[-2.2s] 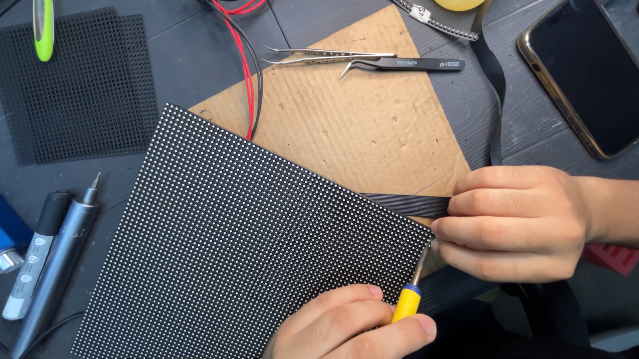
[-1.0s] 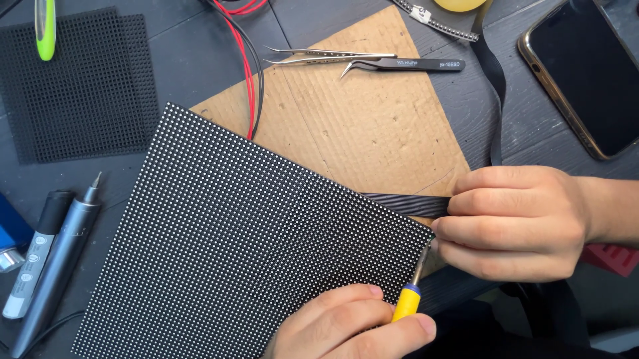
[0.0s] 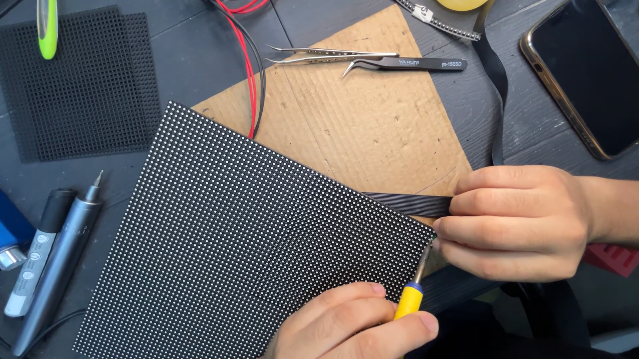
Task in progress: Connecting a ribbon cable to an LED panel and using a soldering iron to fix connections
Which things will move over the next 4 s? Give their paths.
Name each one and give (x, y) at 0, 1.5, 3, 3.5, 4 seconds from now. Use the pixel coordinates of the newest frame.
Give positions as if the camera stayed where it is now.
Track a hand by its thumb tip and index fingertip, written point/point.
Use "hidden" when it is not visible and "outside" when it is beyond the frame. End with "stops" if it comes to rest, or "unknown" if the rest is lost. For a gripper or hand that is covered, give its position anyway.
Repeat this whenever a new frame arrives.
right hand: (458, 256)/(446, 245) (473, 272)/(475, 265) (464, 267)/(468, 259) stops

